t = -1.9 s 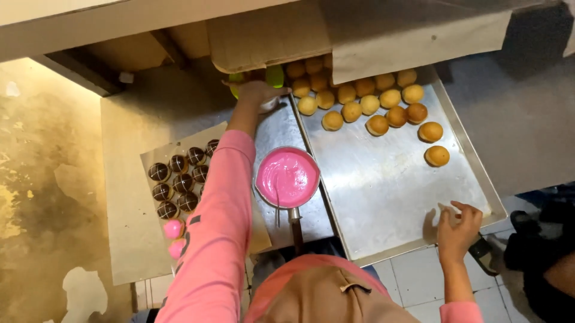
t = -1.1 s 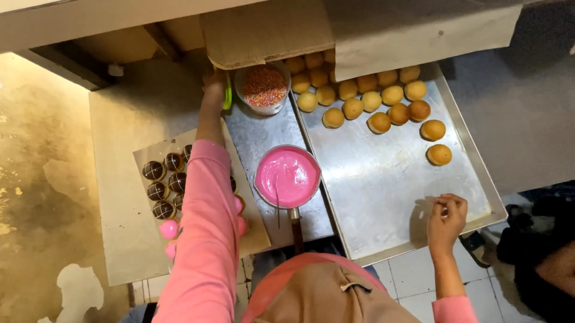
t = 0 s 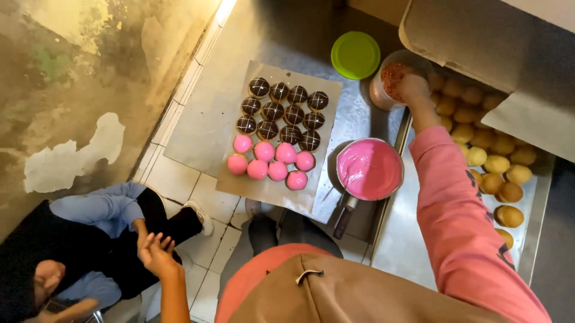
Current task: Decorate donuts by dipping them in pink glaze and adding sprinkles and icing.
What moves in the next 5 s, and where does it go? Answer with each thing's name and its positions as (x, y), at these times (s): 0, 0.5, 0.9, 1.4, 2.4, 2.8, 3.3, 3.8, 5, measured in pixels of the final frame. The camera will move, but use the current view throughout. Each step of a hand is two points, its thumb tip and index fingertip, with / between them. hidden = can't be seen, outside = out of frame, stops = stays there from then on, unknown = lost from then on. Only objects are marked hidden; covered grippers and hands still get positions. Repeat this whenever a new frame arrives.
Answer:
left hand: (152, 240)/(150, 234) (178, 253)/(180, 248) (182, 230)/(185, 226) (195, 204)/(198, 201) (197, 205)/(199, 203) (198, 205)/(201, 203) (201, 206)/(203, 204) (202, 209)/(205, 207) (209, 209)/(211, 207)
right hand: (400, 81)/(399, 78) (407, 75)/(405, 74) (409, 70)/(406, 68) (335, 124)/(329, 124) (329, 127)/(324, 129) (326, 133)/(322, 132) (320, 126)/(315, 128) (309, 136)/(307, 130) (306, 129)/(306, 123)

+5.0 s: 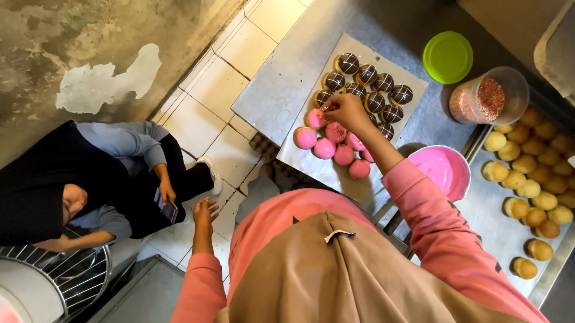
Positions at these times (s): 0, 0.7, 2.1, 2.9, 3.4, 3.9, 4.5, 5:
left hand: (206, 199)/(208, 197) (206, 200)/(208, 198) (197, 200)/(199, 198) (191, 202)/(192, 199) (190, 198)/(191, 196) (191, 198)/(192, 196) (190, 202)/(192, 199) (188, 196)/(189, 193)
right hand: (325, 116)/(325, 109) (306, 133)/(303, 127) (333, 138)/(329, 131) (340, 134)/(343, 130) (334, 138)/(340, 136) (343, 144)/(337, 137) (340, 135)/(336, 126) (319, 138)/(311, 126)

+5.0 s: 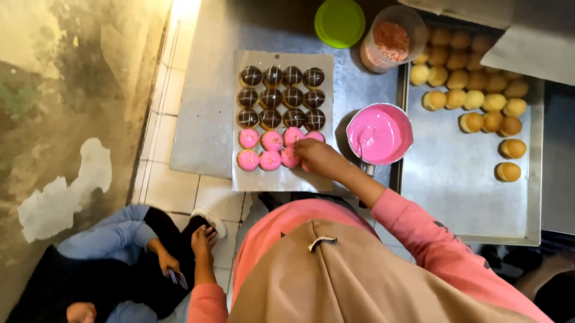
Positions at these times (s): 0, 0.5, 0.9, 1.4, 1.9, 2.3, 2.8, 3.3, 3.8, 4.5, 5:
white icing piping bag: hidden hidden hidden hidden hidden outside outside outside (513, 216) (320, 65) (316, 59)
left hand: (203, 229)/(205, 227) (168, 165)/(157, 157) (286, 103)/(291, 94) (200, 74)/(190, 58) (305, 123)/(310, 117) (430, 248)/(440, 254) outside (464, 308)/(469, 317) (305, 135)/(310, 133) (254, 108)/(249, 96) (250, 107)/(245, 95)
right hand: (301, 160)/(292, 149) (326, 114)/(338, 115) (381, 63)/(391, 45) (391, 34)/(397, 12) (451, 122)/(452, 118) outside outside outside (537, 212)/(527, 223) (316, 60)/(313, 77) (305, 58)/(300, 78)

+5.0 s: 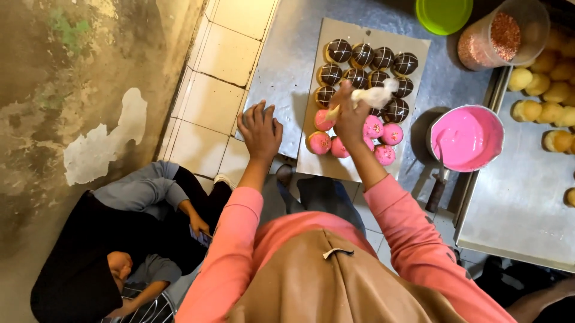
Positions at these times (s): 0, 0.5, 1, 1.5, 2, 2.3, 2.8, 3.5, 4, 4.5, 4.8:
white icing piping bag: (358, 100) (386, 92) (386, 100) (406, 101) (443, 101) (440, 103) (457, 102) (348, 94) (362, 107) (368, 120) (396, 113)
left hand: (275, 120)/(271, 107) (275, 115)/(271, 101) (271, 112)/(269, 99) (269, 114)/(267, 100) (267, 112)/(265, 98) (266, 110)/(264, 96) (261, 109)/(259, 95) stops
right hand: (347, 83)/(337, 103) (373, 77)/(363, 87) (372, 83)/(363, 101) (394, 83)/(383, 98) (436, 80)/(418, 95) (425, 86)/(412, 99) (455, 84)/(436, 91) (335, 81)/(325, 88) (369, 103)/(360, 84) (357, 106)/(352, 110) (386, 97)/(381, 97)

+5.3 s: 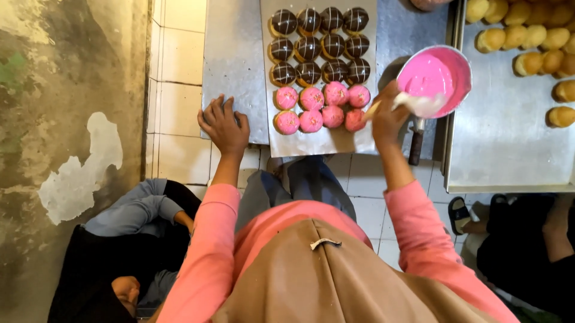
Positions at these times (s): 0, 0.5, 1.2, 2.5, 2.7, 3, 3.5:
white icing piping bag: (400, 102) (445, 94) outside hidden hidden hidden hidden
paper sheet with glazed donuts: (321, 73) (321, 73) (321, 73) (324, 58) (318, 61) (315, 52) (307, 41)
left hand: (236, 114)/(231, 100) (235, 116)/(228, 103) (327, 171)/(327, 172) (273, 114)/(264, 104) (272, 102)/(273, 107) (271, 101)/(271, 101) (256, 96)/(260, 86)
right hand: (384, 93)/(384, 95) (471, 79)/(452, 83) outside (377, 112)/(379, 107) (374, 99)/(370, 103) (374, 85)/(367, 92) (370, 75)/(358, 78)

